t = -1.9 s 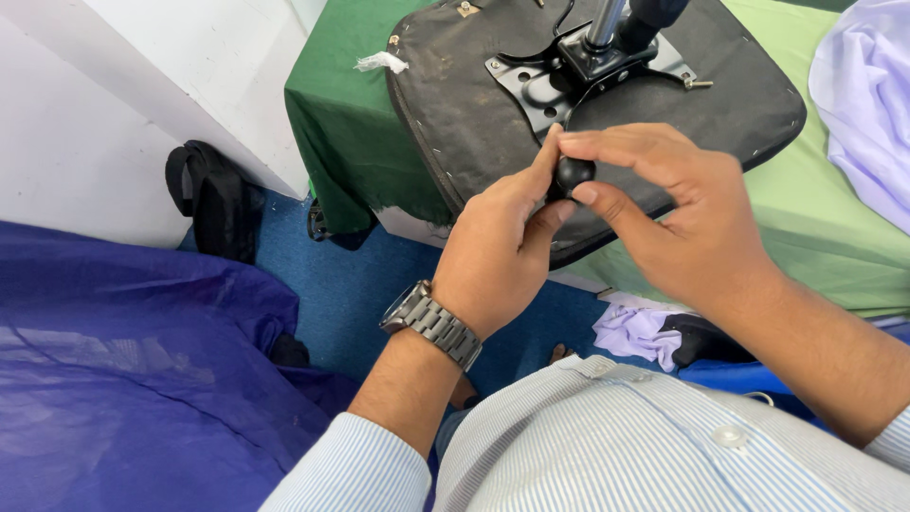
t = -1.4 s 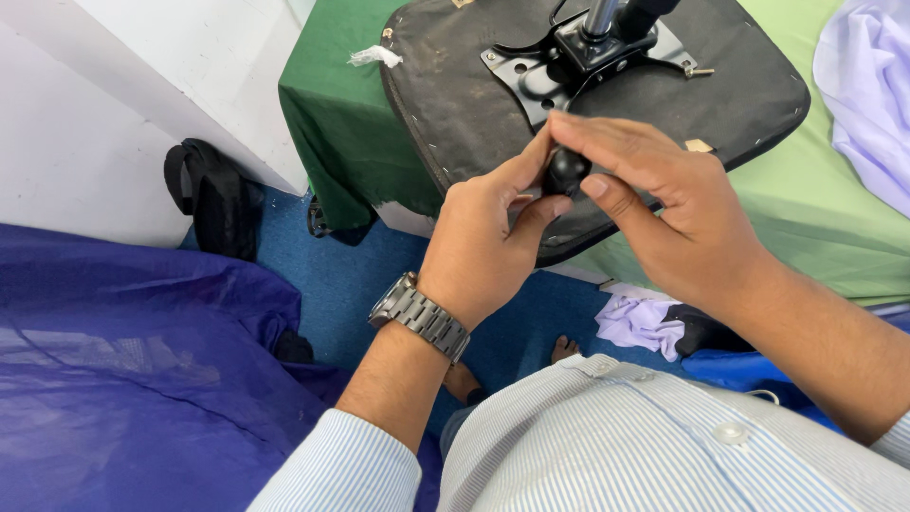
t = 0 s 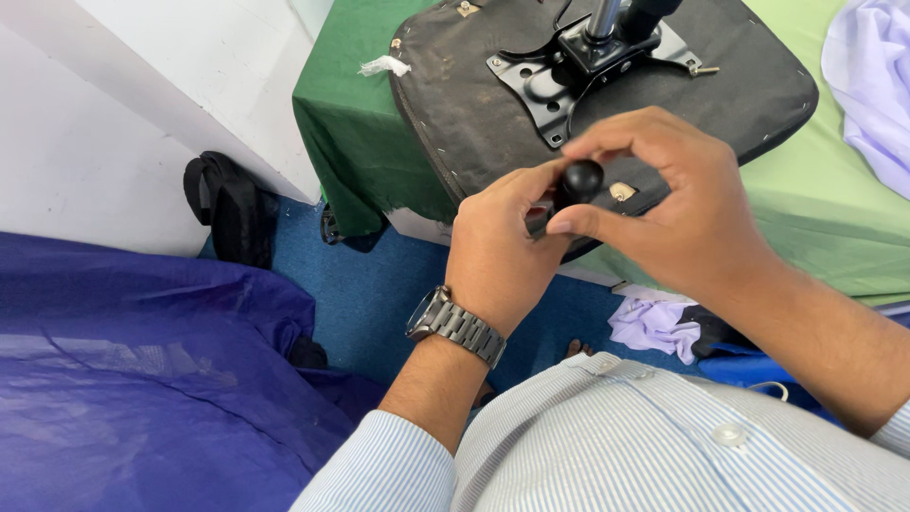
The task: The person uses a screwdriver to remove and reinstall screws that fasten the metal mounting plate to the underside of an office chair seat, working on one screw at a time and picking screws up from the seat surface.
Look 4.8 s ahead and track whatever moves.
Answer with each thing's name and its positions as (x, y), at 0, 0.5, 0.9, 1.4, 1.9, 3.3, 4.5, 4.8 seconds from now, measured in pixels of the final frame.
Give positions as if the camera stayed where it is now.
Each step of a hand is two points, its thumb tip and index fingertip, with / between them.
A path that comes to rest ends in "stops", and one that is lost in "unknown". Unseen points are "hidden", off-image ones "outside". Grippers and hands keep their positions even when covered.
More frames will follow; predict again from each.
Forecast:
left hand: (573, 211)/(567, 155) (569, 218)/(574, 142) (582, 223)/(585, 156) (594, 217)/(593, 149) (587, 220)/(588, 150) (576, 227)/(561, 146) (606, 240)/(579, 133) (577, 214)/(582, 153)
right hand: (562, 220)/(583, 157) (568, 210)/(581, 148) (560, 210)/(599, 153) (565, 210)/(604, 153) (567, 214)/(599, 156) (567, 220)/(566, 162) (565, 217)/(598, 159) (584, 213)/(576, 154)

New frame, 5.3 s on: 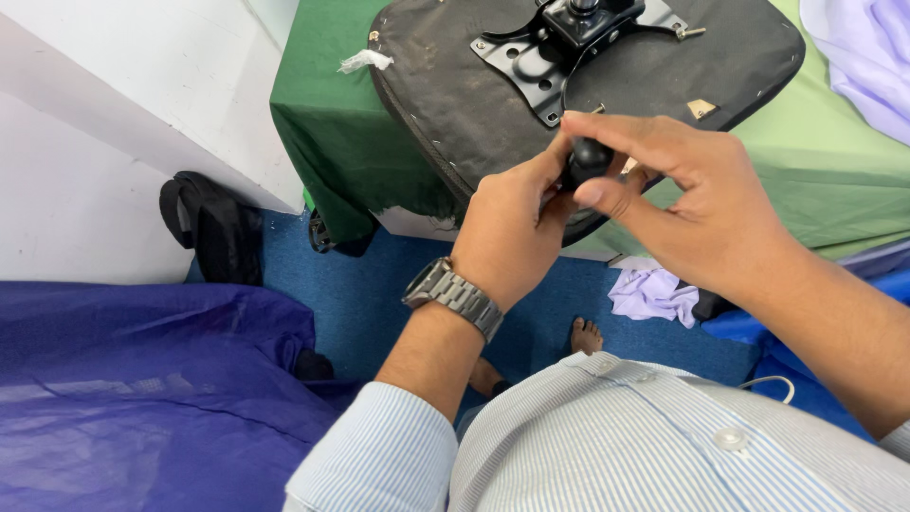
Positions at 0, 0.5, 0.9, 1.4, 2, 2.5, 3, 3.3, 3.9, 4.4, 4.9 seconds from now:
black-handled screwdriver: (586, 161) (601, 165) (599, 181) (590, 172) (592, 162) (604, 173) (599, 172) (594, 168) (609, 171) (588, 184) (587, 169)
left hand: (572, 199)/(575, 120) (579, 197)/(595, 135) (591, 216)/(594, 139) (583, 212)/(570, 107) (580, 204)/(558, 92) (598, 212)/(585, 104) (585, 213)/(587, 104) (594, 215)/(579, 84) (601, 211)/(588, 94) (586, 227)/(572, 116) (586, 209)/(535, 87)
right hand: (586, 202)/(578, 131) (596, 207)/(591, 127) (567, 216)/(607, 154) (567, 205)/(603, 151) (581, 189)/(577, 129) (579, 216)/(590, 147) (576, 213)/(596, 144) (577, 193)/(596, 129) (584, 197)/(619, 138) (574, 215)/(596, 152) (594, 195)/(575, 143)

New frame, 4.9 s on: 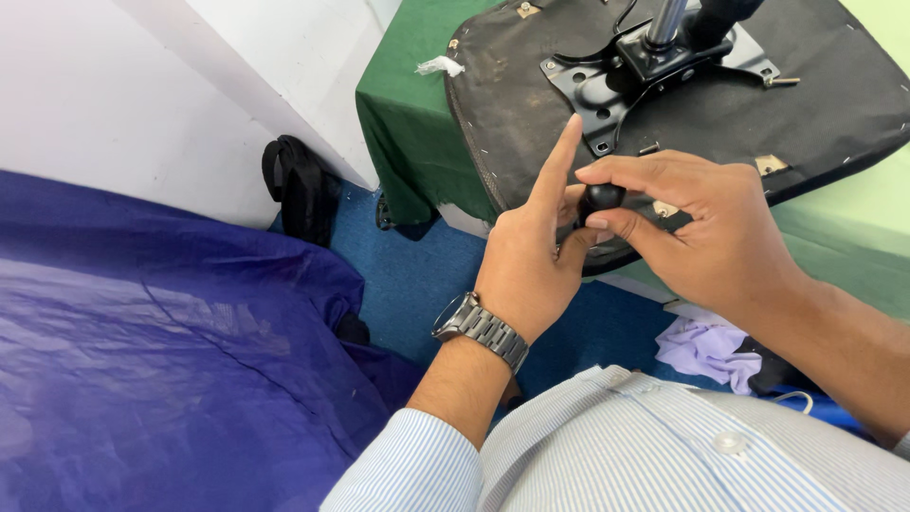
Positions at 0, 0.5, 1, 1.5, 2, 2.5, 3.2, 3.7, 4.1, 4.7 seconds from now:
black-handled screwdriver: (600, 198) (637, 189) (675, 245) (669, 244) (692, 256) (691, 268) (628, 131) (614, 118) (602, 125) (605, 118)
silver screw: (648, 148) (648, 148) (587, 175) (570, 185) (555, 193) (551, 186) (561, 186) (565, 187) (563, 186) hidden
left hand: (597, 235)/(566, 115) (607, 179)/(585, 142) (593, 183)/(583, 147) (577, 181)/(573, 183) (555, 190)/(557, 185) (545, 183)/(550, 177) (555, 181)/(557, 181) (557, 180)/(564, 178) (552, 177)/(561, 172) (626, 145)/(595, 103)
right hand: (601, 222)/(590, 172) (660, 150)/(638, 118) (631, 189)/(609, 169) (615, 197)/(588, 188) (623, 209)/(601, 195) (634, 218)/(610, 204) (623, 103)/(612, 65) (628, 106)/(630, 57) (608, 117)/(623, 68) (603, 108)/(601, 51)

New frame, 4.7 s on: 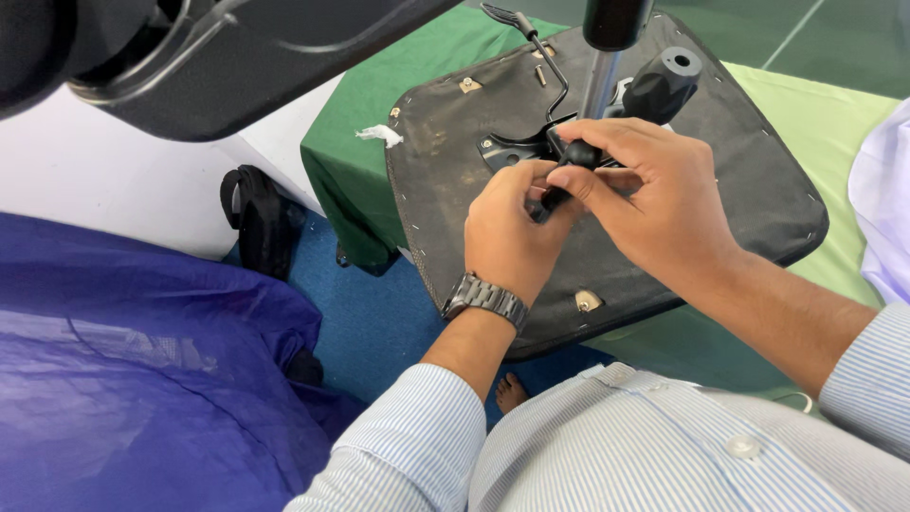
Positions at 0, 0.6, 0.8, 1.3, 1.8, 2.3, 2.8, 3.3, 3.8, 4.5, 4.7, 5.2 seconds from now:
black-handled screwdriver: (563, 182) (582, 184) (592, 187) (602, 181) (591, 188) (635, 201) (715, 251) (774, 264) (679, 190) (728, 235) (698, 240) (684, 255)
black office chair with metal mounting plate: (590, 168) (590, 168) (590, 168) (590, 168) (590, 168) (590, 168) (589, 180) (606, 182) (624, 176) (661, 189) stops
silver screw: (692, 184) (692, 184) (692, 184) (692, 184) (692, 184) (692, 184) (692, 184) (692, 184) (694, 210) (698, 246) (684, 259) (675, 268)
left hand: (582, 205)/(554, 166) (589, 208)/(581, 166) (575, 211)/(578, 163) (615, 214)/(595, 151) (590, 229)/(573, 148) (628, 251)/(628, 204) (656, 259)/(650, 253) (656, 264)/(616, 221) (654, 258)/(632, 237) (630, 270)/(620, 246) (637, 278)/(630, 253) (659, 280)/(650, 257)
right hand: (561, 176)/(559, 127) (576, 198)/(577, 149) (588, 199)/(566, 128) (600, 188)/(593, 141) (589, 206)/(595, 153) (636, 172)/(645, 117) (700, 201)/(689, 170) (709, 235)/(714, 227) (675, 211)/(651, 166) (680, 243)/(674, 229) (674, 254)/(669, 243) (665, 265)/(662, 252)

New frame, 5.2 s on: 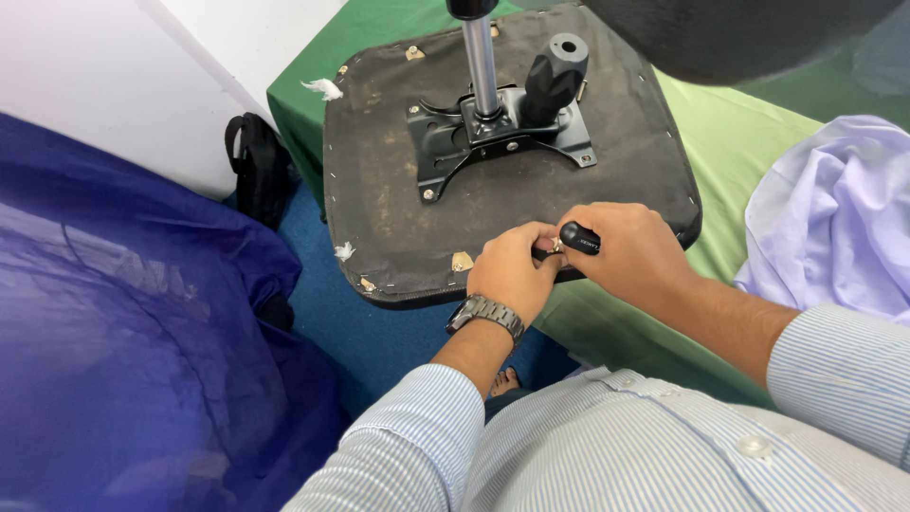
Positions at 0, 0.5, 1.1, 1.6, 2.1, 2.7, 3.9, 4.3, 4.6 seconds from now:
black-handled screwdriver: (583, 240) (600, 242) (617, 200) (614, 194) (618, 194) (606, 194) (601, 203) (597, 200) (590, 203)
left hand: (561, 263)/(558, 241) (564, 252)/(562, 254) (566, 267)/(558, 266) (567, 264)/(562, 260) (568, 263)/(561, 261) (569, 261)/(566, 258) (571, 255)/(569, 251) (567, 251)/(571, 250) (566, 254)/(573, 243)
right hand: (564, 248)/(565, 236) (578, 249)/(572, 229) (614, 187)/(607, 150) (608, 184)/(611, 141) (601, 187)/(618, 142) (624, 184)/(611, 146) (609, 202)/(608, 152) (609, 206)/(609, 149) (593, 208)/(588, 160)

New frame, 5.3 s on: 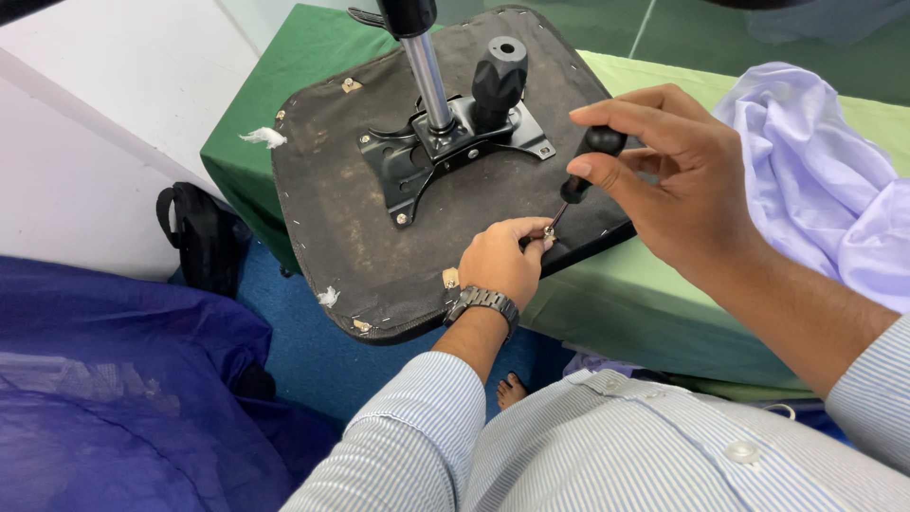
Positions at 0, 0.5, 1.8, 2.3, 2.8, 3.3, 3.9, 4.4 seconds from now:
black-handled screwdriver: (583, 172) (589, 171) (581, 168) (565, 170) stops
left hand: (547, 240)/(554, 227) (547, 240)/(551, 233) (553, 239)/(553, 216) (570, 208)/(568, 161) (574, 200)/(564, 136) (574, 200)/(560, 124) (573, 201)/(549, 105) (572, 202)/(550, 111)
right hand: (572, 159)/(571, 110) (596, 161)/(596, 102) (587, 161)/(578, 113) (578, 170)/(555, 111) (588, 179)/(570, 121) (586, 178)/(577, 113) (587, 185)/(576, 126) (589, 187)/(571, 126)

